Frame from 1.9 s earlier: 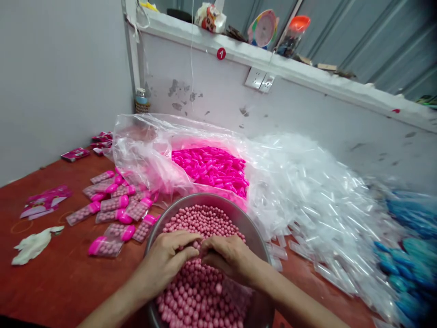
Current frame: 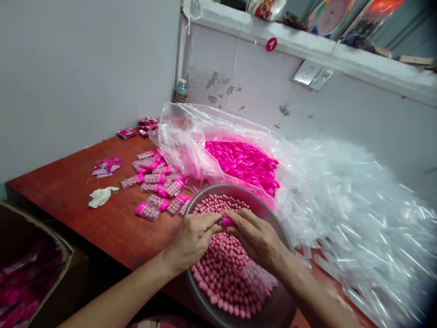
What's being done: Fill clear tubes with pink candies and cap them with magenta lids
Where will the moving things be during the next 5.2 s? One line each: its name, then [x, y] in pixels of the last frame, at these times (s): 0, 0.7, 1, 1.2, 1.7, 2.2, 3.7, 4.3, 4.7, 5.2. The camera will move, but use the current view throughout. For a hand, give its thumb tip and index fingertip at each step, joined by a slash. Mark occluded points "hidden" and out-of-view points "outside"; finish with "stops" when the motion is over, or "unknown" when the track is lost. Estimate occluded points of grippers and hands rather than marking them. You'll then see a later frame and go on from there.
clear plastic candy tube: [218, 226] [215, 222] [213, 221] [212, 220] [219, 232] [214, 208] hidden hidden hidden hidden
magenta flip-top lid: [227, 221] [224, 225] [219, 220] [222, 208] [228, 226] [219, 199] hidden hidden hidden hidden
left hand: [221, 225]/[230, 225] [217, 229]/[220, 238] [215, 223]/[219, 232] [215, 215]/[224, 209] [221, 228]/[234, 218] [210, 205]/[213, 193] [223, 225]/[227, 211] [232, 227]/[237, 218] [230, 228]/[239, 220] [231, 223]/[235, 220]
right hand: [232, 229]/[222, 210] [228, 236]/[217, 216] [224, 225]/[214, 208] [243, 230]/[235, 198] [229, 224]/[216, 224] [241, 213]/[224, 208] [229, 231]/[225, 222] [244, 228]/[238, 226] [240, 228]/[233, 224] [270, 176]/[265, 175]

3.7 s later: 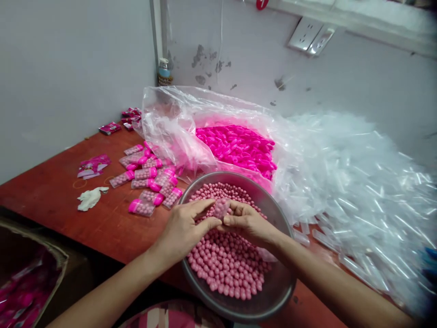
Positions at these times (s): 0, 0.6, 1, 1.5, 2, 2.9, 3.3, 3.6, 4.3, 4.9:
clear plastic candy tube: [220, 210] [227, 213] [226, 214] [226, 215] [224, 210] [220, 204] [216, 220] [216, 222] [215, 225] [184, 183]
magenta flip-top lid: hidden hidden hidden hidden hidden [250, 167] [225, 216] [223, 225] [224, 218] [190, 173]
left hand: [217, 216]/[220, 200] [226, 217]/[232, 206] [225, 218]/[234, 208] [224, 213]/[230, 208] [222, 211]/[228, 207] [218, 204]/[225, 197] [218, 218]/[227, 218] [218, 227]/[227, 228] [222, 218]/[231, 207] [185, 181]/[186, 170]
right hand: [224, 221]/[220, 212] [239, 217]/[232, 215] [234, 217]/[227, 214] [266, 158]/[261, 158] [246, 156]/[243, 154] [253, 168]/[247, 162] [232, 222]/[222, 213] [229, 233]/[218, 228] [229, 216]/[214, 210] [255, 209]/[246, 203]

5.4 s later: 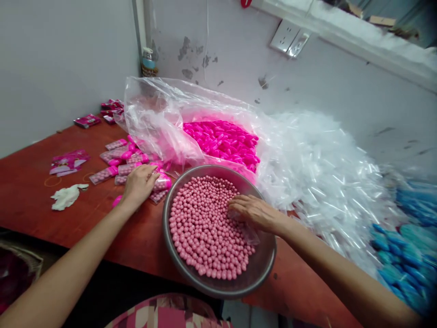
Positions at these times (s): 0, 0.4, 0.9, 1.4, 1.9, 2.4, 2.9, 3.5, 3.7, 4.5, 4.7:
clear plastic candy tube: [234, 212] [226, 206] [212, 197] [210, 207] [212, 204] [205, 194] [200, 193] [200, 205] [202, 205] [207, 210] [205, 211]
magenta flip-top lid: hidden hidden hidden hidden hidden hidden [210, 192] [208, 199] [209, 207] [213, 201] [210, 203]
left hand: [159, 173]/[160, 169] [193, 185]/[199, 175] [208, 201]/[212, 191] [213, 207]/[224, 199] [209, 199]/[218, 196] [201, 192]/[207, 185] [200, 188]/[203, 182] [201, 204]/[211, 197] [204, 209]/[214, 208] [206, 204]/[214, 193] [204, 204]/[213, 193]
right hand: [236, 216]/[230, 215] [206, 206]/[207, 210] [212, 207]/[215, 200] [220, 210]/[209, 200] [234, 145]/[232, 145] [227, 140]/[227, 142] [207, 195]/[203, 185] [214, 205]/[204, 198] [217, 212]/[206, 206] [219, 193]/[206, 192] [213, 198]/[204, 194]

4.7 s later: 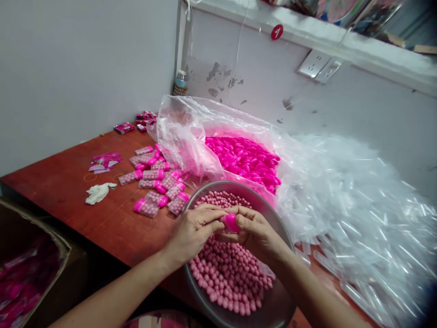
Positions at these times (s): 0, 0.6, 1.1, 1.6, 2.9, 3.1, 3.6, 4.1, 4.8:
clear plastic candy tube: [223, 230] [193, 185] hidden hidden hidden hidden hidden hidden hidden
magenta flip-top lid: [231, 222] [201, 176] hidden hidden hidden hidden hidden hidden hidden
clear plastic candy tube: [266, 269] [266, 269] [262, 258] [237, 221] [225, 225] [230, 220] [236, 228] [233, 233] [232, 225]
left hand: [225, 222]/[234, 212] [196, 184]/[196, 173] [201, 191]/[203, 181] [234, 227]/[242, 230] [219, 218]/[223, 205] [230, 226]/[236, 224] [234, 229]/[245, 225] [237, 233]/[244, 237] [230, 224]/[236, 219]
right hand: [236, 218]/[226, 212] [256, 231]/[244, 220] [262, 253]/[261, 253] [240, 223]/[241, 207] [226, 232]/[229, 221] [235, 228]/[238, 220] [246, 236]/[239, 223] [243, 242]/[234, 227] [264, 215]/[264, 215]

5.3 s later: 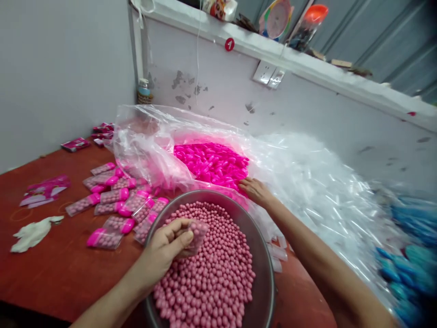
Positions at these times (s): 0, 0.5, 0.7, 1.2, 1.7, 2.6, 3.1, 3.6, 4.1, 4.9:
clear plastic candy tube: [197, 236] [198, 234] [194, 245] [192, 248] [190, 252] [190, 252] hidden hidden hidden hidden
magenta flip-top lid: hidden [216, 222] [202, 241] [198, 252] [196, 233] [195, 240] hidden hidden hidden hidden
bunch of clear plastic tubes: hidden hidden hidden hidden hidden hidden [277, 261] [276, 260] outside outside
left hand: [197, 232]/[203, 225] [199, 241]/[204, 233] [197, 248]/[198, 259] [194, 255]/[202, 260] [194, 244]/[204, 234] [191, 246]/[201, 231] [163, 193]/[159, 179] outside outside/[286, 326] unknown
right hand: [242, 188]/[238, 188] [220, 224]/[212, 209] [206, 246]/[194, 233] [198, 261]/[195, 255] [218, 237]/[212, 227] [192, 235]/[185, 237] [283, 257]/[276, 246] [274, 266]/[273, 250] outside outside

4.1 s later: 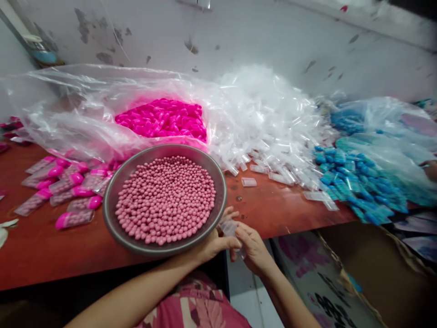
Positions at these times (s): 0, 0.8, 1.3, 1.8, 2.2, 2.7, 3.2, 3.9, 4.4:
bunch of clear plastic tubes: [230, 229] [246, 316] [181, 168] [175, 167] stops
clear plastic candy tube: [249, 182] [249, 182] [249, 182] [249, 176] [249, 171] [189, 181] [174, 156] hidden hidden
clear plastic candy tube: hidden hidden hidden hidden hidden [156, 151] [133, 175] [139, 178] [143, 180]
left hand: [240, 243]/[236, 211] outside/[275, 321] [197, 170]/[192, 153] [207, 182]/[209, 177] [207, 181]/[209, 169] [149, 134]/[163, 140] [130, 143]/[147, 152] [117, 165]/[132, 162] [139, 189]/[149, 182]
right hand: [235, 227]/[225, 230] [278, 259]/[261, 265] [244, 181]/[244, 172] [230, 169]/[233, 162] [250, 180]/[250, 175] [194, 183]/[194, 179] [177, 165]/[177, 151] [173, 205]/[174, 210] [144, 191]/[151, 189]

